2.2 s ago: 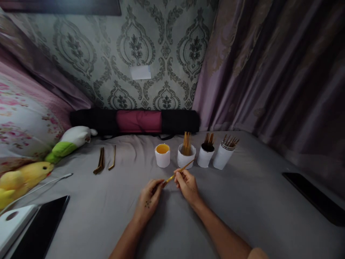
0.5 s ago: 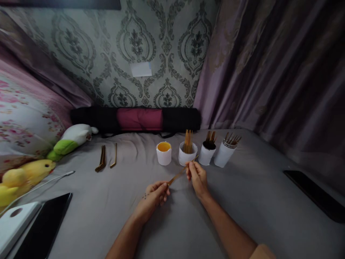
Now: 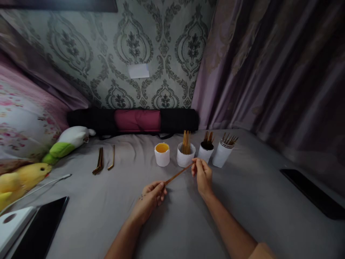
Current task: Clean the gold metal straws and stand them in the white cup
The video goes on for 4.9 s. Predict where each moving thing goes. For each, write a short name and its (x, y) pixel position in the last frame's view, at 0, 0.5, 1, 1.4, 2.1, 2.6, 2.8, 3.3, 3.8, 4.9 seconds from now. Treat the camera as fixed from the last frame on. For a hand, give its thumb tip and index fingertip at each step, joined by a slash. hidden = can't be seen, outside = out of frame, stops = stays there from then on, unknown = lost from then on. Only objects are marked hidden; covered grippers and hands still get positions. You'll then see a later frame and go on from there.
gold metal straw: (180, 172) (180, 171) (180, 172) (181, 172) (185, 165) (206, 139) (210, 131) (197, 135) (191, 141) (189, 144)
left hand: (165, 182)/(167, 185) (162, 181)/(164, 182) (162, 181)/(164, 184) (163, 183)/(165, 185) (160, 183)/(162, 182) (156, 181)/(158, 179) stops
right hand: (199, 160)/(193, 161) (199, 160)/(194, 160) (199, 159)/(194, 160) (199, 159)/(195, 161) (206, 149)/(202, 151) (229, 120)/(224, 124) (232, 112)/(227, 115) (209, 116)/(206, 118) (196, 126)/(194, 129) (190, 131)/(189, 133)

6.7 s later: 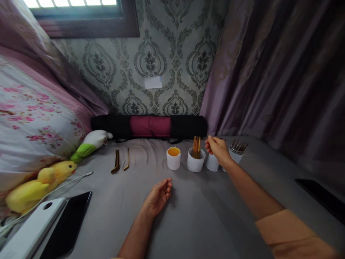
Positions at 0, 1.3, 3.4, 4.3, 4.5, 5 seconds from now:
left hand: (168, 181)/(171, 180) (167, 182)/(170, 181) (127, 166)/(127, 166) (125, 165)/(123, 167) (126, 165)/(124, 166) (128, 165)/(126, 168)
right hand: (208, 136)/(206, 143) (189, 168)/(187, 178) (184, 176)/(183, 185) stops

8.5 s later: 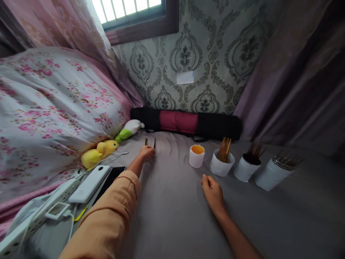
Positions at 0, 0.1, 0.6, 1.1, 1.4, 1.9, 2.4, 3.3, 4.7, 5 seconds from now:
gold metal straw: (155, 146) (155, 146) (157, 148) (160, 150) (164, 153) (172, 158) (176, 159) (192, 166) (207, 173) (207, 174)
left hand: (156, 151)/(155, 151) (157, 150)/(155, 151) (160, 151)/(160, 152) (163, 154)/(164, 152) (167, 157)/(168, 156) (179, 168)/(180, 165) (182, 174)/(184, 171) (186, 182)/(191, 177) (187, 186)/(194, 182) (187, 185)/(193, 183)
right hand: (204, 176)/(203, 185) (204, 176)/(203, 185) (204, 175)/(202, 185) (204, 176)/(203, 185) (204, 176)/(203, 185) (204, 176)/(203, 186) (203, 176)/(201, 184) (201, 178)/(199, 177) (203, 178)/(201, 174) (203, 177)/(200, 175)

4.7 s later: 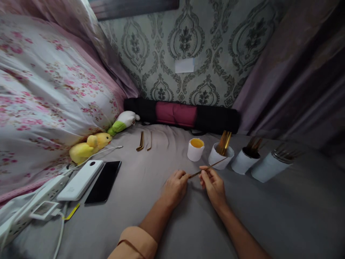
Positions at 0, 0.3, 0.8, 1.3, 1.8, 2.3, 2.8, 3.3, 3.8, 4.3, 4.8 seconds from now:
left hand: (187, 180)/(193, 176) (187, 179)/(193, 177) (187, 179)/(192, 177) (189, 180)/(193, 177) (193, 181)/(195, 178) (194, 181)/(198, 181) stops
right hand: (203, 172)/(201, 168) (203, 172)/(200, 169) (203, 171)/(200, 169) (207, 170)/(204, 168) (208, 170)/(205, 169) (208, 171)/(205, 171) (207, 171)/(205, 171) (215, 167)/(211, 166) (226, 162)/(220, 161) (233, 160)/(227, 160) (235, 161)/(231, 163)

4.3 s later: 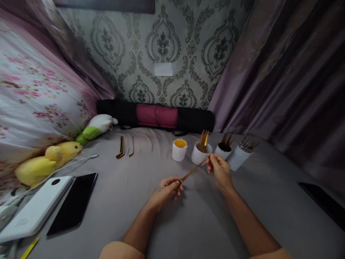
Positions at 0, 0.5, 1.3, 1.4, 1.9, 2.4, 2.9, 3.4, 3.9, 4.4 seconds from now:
gold metal straw: (195, 169) (196, 169) (211, 158) (214, 156) (226, 145) (222, 137) (214, 139) (209, 141) stops
left hand: (181, 182)/(183, 180) (181, 180)/(183, 180) (173, 175)/(177, 175) (172, 175)/(175, 174) (171, 174)/(174, 172) stops
right hand: (212, 155)/(207, 156) (214, 156)/(210, 158) (233, 144)/(229, 146) (237, 143)/(233, 144) (251, 133)/(247, 134) (241, 121)/(237, 123) (225, 123)/(223, 126) (216, 127)/(213, 129) (210, 129)/(208, 132) (208, 131)/(205, 133)

